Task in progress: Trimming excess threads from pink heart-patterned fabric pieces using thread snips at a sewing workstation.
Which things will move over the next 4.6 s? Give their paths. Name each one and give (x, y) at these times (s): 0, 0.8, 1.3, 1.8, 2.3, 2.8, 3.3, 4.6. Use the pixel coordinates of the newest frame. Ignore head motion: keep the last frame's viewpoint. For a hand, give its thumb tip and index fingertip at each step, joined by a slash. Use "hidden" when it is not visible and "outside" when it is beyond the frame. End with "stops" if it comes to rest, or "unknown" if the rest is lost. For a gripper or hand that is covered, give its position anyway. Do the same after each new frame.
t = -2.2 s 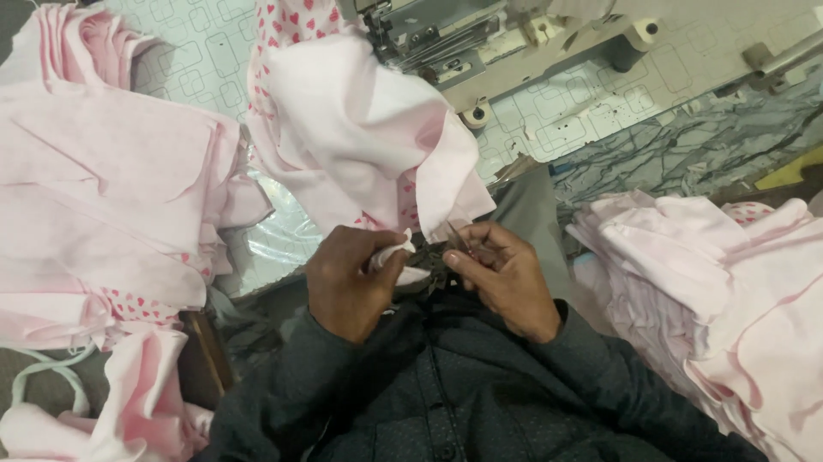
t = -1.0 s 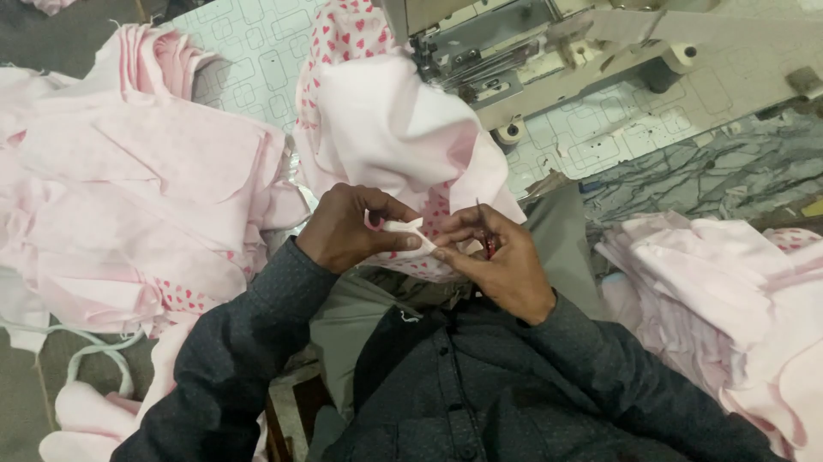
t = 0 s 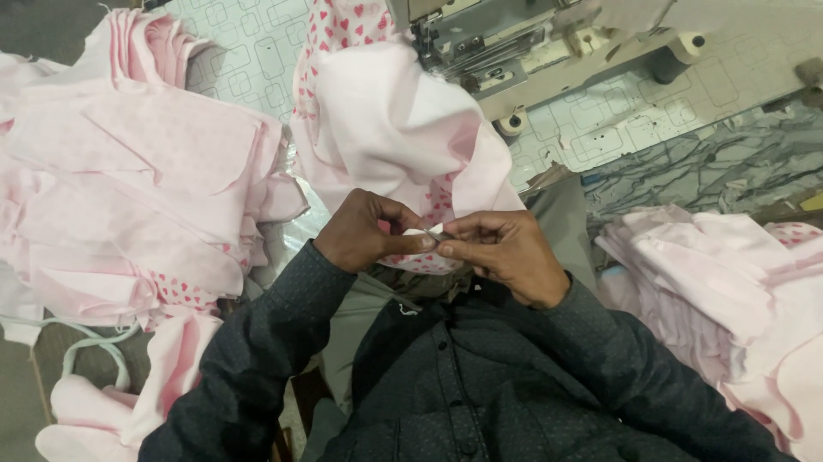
red-handled thread snips: (447, 237) (287, 210) (239, 158) outside (120, 233) (320, 183) (457, 149) (523, 156)
pink heart-patterned fabric piece: (418, 250) (70, 306) (79, 284) outside outside (14, 365) stops
pink heart-patterned fabric piece: (392, 118) (392, 118) (392, 118) (392, 118) (392, 118) (392, 118) (385, 154) (400, 178)
left hand: (428, 252)/(423, 236) (116, 319)/(53, 278) (134, 217)/(63, 246) outside outside (299, 313)/(303, 294) (481, 273)/(479, 243) (409, 252)/(395, 203)
right hand: (440, 252)/(446, 228) (274, 225)/(262, 178) (253, 176)/(246, 158) outside (185, 435)/outside (377, 324)/(359, 321) (425, 175)/(465, 116) (473, 197)/(473, 177)

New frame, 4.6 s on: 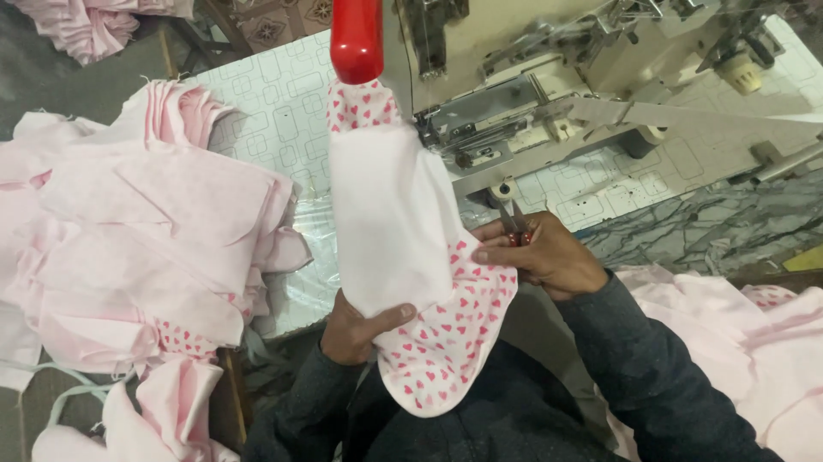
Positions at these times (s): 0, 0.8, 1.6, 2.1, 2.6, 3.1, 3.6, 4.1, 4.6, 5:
red-handled thread snips: (516, 226) (493, 200) (473, 218) (489, 194) (464, 208) (440, 259) (432, 283) (332, 261) (275, 345) (375, 312)
pink heart-patterned fabric piece: (405, 237) (352, 166) (387, 157) (382, 156) (375, 156) (361, 133) (354, 116) stops
left hand: (413, 308)/(402, 263) (284, 210)/(254, 186) (426, 213)/(434, 161) (426, 218)/(419, 182) (390, 178)/(408, 153) (403, 190)/(394, 127) (348, 261)/(341, 255) (156, 250)/(157, 220) (151, 219)/(150, 195) (217, 223)/(207, 221)
right hand: (471, 260)/(471, 241) (446, 202)/(453, 193) (431, 216)/(437, 235) (448, 193)/(448, 200) (420, 203)/(421, 206) (403, 260)/(397, 274) (401, 290)/(398, 297) (317, 260)/(309, 206) (248, 361)/(250, 362) (307, 352)/(304, 295)

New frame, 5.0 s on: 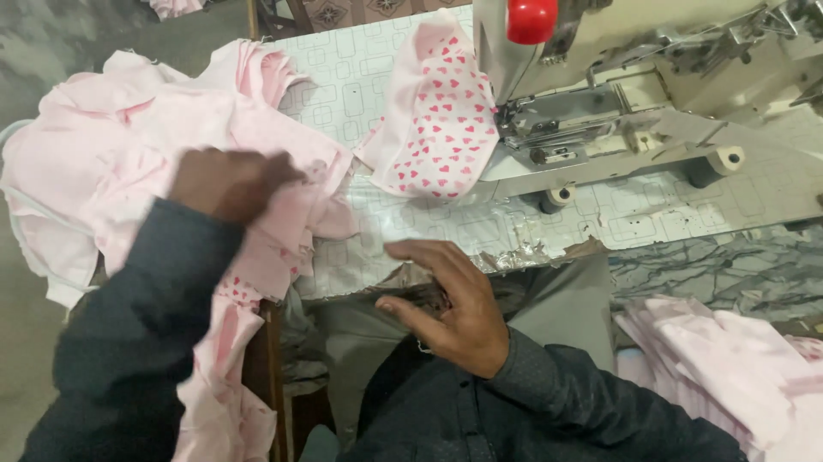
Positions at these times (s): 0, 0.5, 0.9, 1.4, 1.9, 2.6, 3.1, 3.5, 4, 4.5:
red-handled thread snips: (440, 285) (568, 266) (554, 215) (564, 201) (575, 188) (554, 185) (544, 197) (549, 195) (499, 231) (499, 235)
pink heart-patterned fabric piece: (244, 180) (464, 307) (455, 218) (489, 217) (492, 218) (449, 190) (444, 179) (442, 170) (456, 164) (453, 168)
left hand: (295, 178)/(285, 175) (453, 239)/(453, 248) (490, 139)/(477, 134) (499, 144)/(506, 139) (501, 147)/(499, 130) (399, 211)/(405, 152) (418, 130)/(434, 115) (484, 160)/(492, 134) (500, 164)/(528, 137) (485, 207)/(527, 143)
right hand: (382, 307)/(389, 253) (526, 274)/(524, 269) (520, 217)/(521, 219) (532, 194)/(526, 201) (539, 175)/(534, 181) (520, 189)/(528, 206) (511, 188)/(507, 207) (517, 186)/(511, 202) (481, 200)/(474, 215) (472, 210)/(474, 223)

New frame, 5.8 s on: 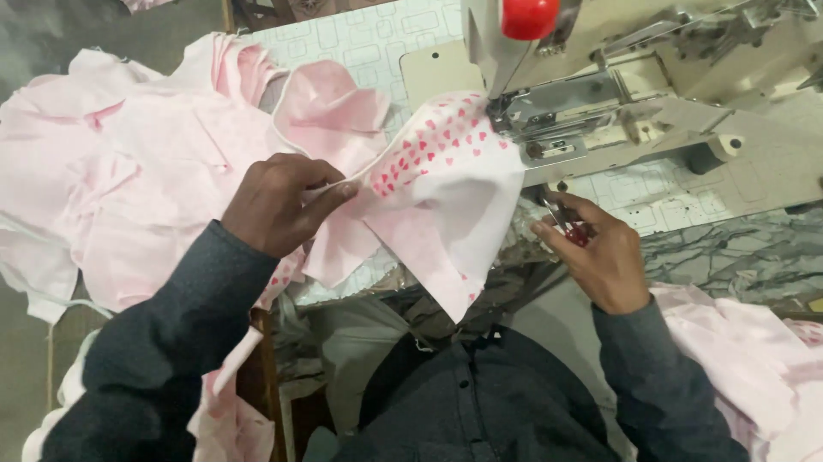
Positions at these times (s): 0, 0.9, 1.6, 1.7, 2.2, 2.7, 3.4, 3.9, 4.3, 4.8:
red-handled thread snips: (566, 225) (421, 218) (415, 212) (428, 210) (410, 261) (405, 252) (400, 240) (401, 242) (408, 245) (396, 236)
pink heart-patterned fabric piece: (328, 128) (306, 185) (296, 189) (301, 183) (321, 172) (326, 173) (325, 171) (321, 175) stops
pink heart-patterned fabric piece: (444, 193) (439, 190) (431, 206) (431, 211) (452, 184) (456, 187) (460, 185) (457, 186) (440, 187) (440, 187)
left hand: (353, 190)/(343, 191) (396, 237)/(408, 243) (385, 236)/(375, 216) (380, 226)/(374, 209) (383, 217)/(386, 210) (384, 222)/(385, 217) (384, 225)/(387, 222) (377, 236)/(375, 222) (370, 234)/(366, 221) (375, 236)/(371, 226)
right hand: (534, 226)/(554, 201) (429, 220)/(422, 215) (414, 216)/(406, 202) (420, 220)/(412, 194) (416, 233)/(390, 247) (408, 226)/(388, 243) (401, 223)/(396, 243) (403, 224)/(389, 242) (404, 234)/(400, 238) (390, 249)/(398, 234)

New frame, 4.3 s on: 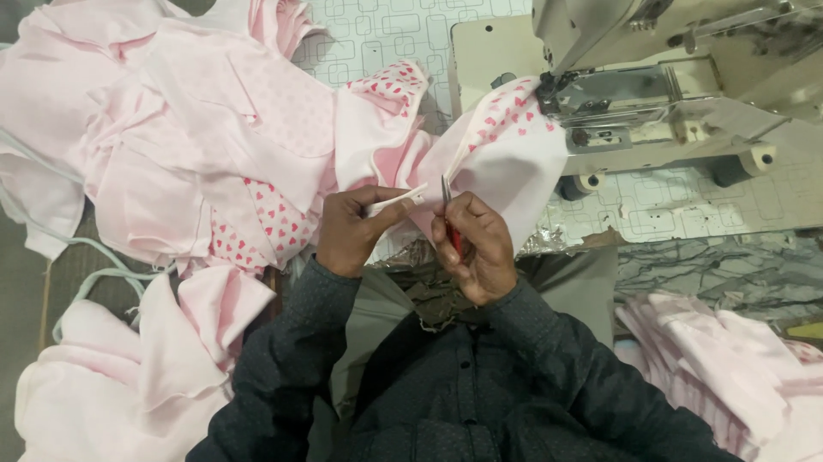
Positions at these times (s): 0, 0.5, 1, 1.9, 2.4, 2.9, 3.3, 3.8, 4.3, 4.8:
red-handled thread snips: (450, 218) (436, 209) (424, 183) (240, 162) (143, 240) outside (343, 285) (637, 217) (566, 206) (591, 200)
pink heart-patterned fabric piece: (378, 132) (382, 132) (294, 143) (182, 206) (151, 245) outside (156, 357) stops
pink heart-patterned fabric piece: (504, 160) (504, 160) (504, 160) (504, 160) (504, 160) (504, 160) (504, 160) (481, 185) (480, 181) (509, 246)
left hand: (414, 202)/(410, 190) (419, 205)/(415, 195) (203, 155)/(220, 158) (157, 186)/(83, 202) (77, 293)/(81, 218) outside outside/(189, 408) (432, 198)/(459, 192) (411, 212)/(414, 203) (410, 374)/(420, 363)
right hand: (447, 206)/(442, 211) (429, 221)/(438, 207) (418, 195)/(403, 182) (246, 183)/(216, 96) (204, 140)/(214, 125) outside (308, 386)/(258, 412) (593, 203)/(599, 194) (520, 220)/(536, 204) (543, 204)/(558, 197)

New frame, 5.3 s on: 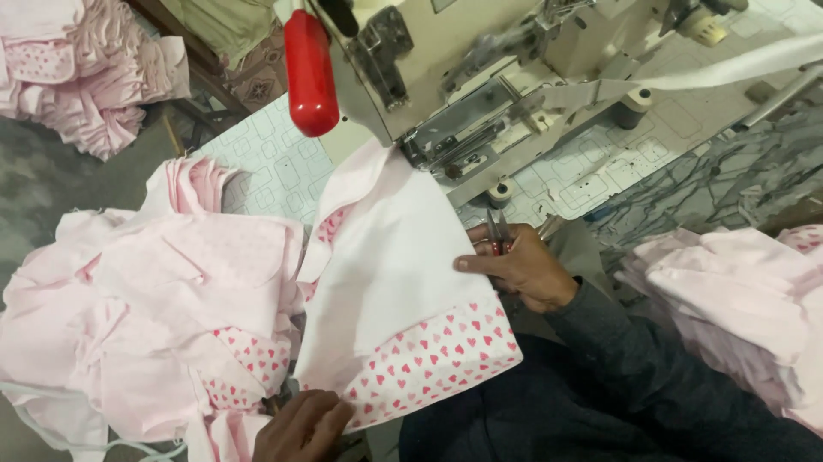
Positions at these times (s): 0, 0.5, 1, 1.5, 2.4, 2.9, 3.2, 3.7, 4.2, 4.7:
red-handled thread snips: (498, 236) (501, 223) (464, 238) (470, 213) (478, 192) (472, 212) (469, 224) (464, 244) (509, 174) (491, 185)
pink heart-patterned fabric piece: (399, 289) (388, 246) (368, 222) (385, 236) (370, 225) (366, 249) (369, 261) (388, 258) (429, 236) (401, 229)
left hand: (331, 412)/(345, 409) (309, 378)/(344, 360) (304, 338)/(341, 321) (409, 342)/(435, 326) (424, 297)/(396, 294) (490, 416)/(427, 402) (463, 389)/(448, 362) (415, 208)/(426, 180) (424, 214)/(411, 186) (361, 153)/(365, 134)
right hand: (460, 263)/(465, 243) (460, 247)/(465, 239) (425, 242)/(449, 252) (430, 215)/(448, 218) (433, 191)/(462, 198) (315, 355)/(318, 356) (441, 252)/(433, 257) (431, 266)/(426, 258) (476, 204)/(477, 196) (444, 203)/(462, 189)

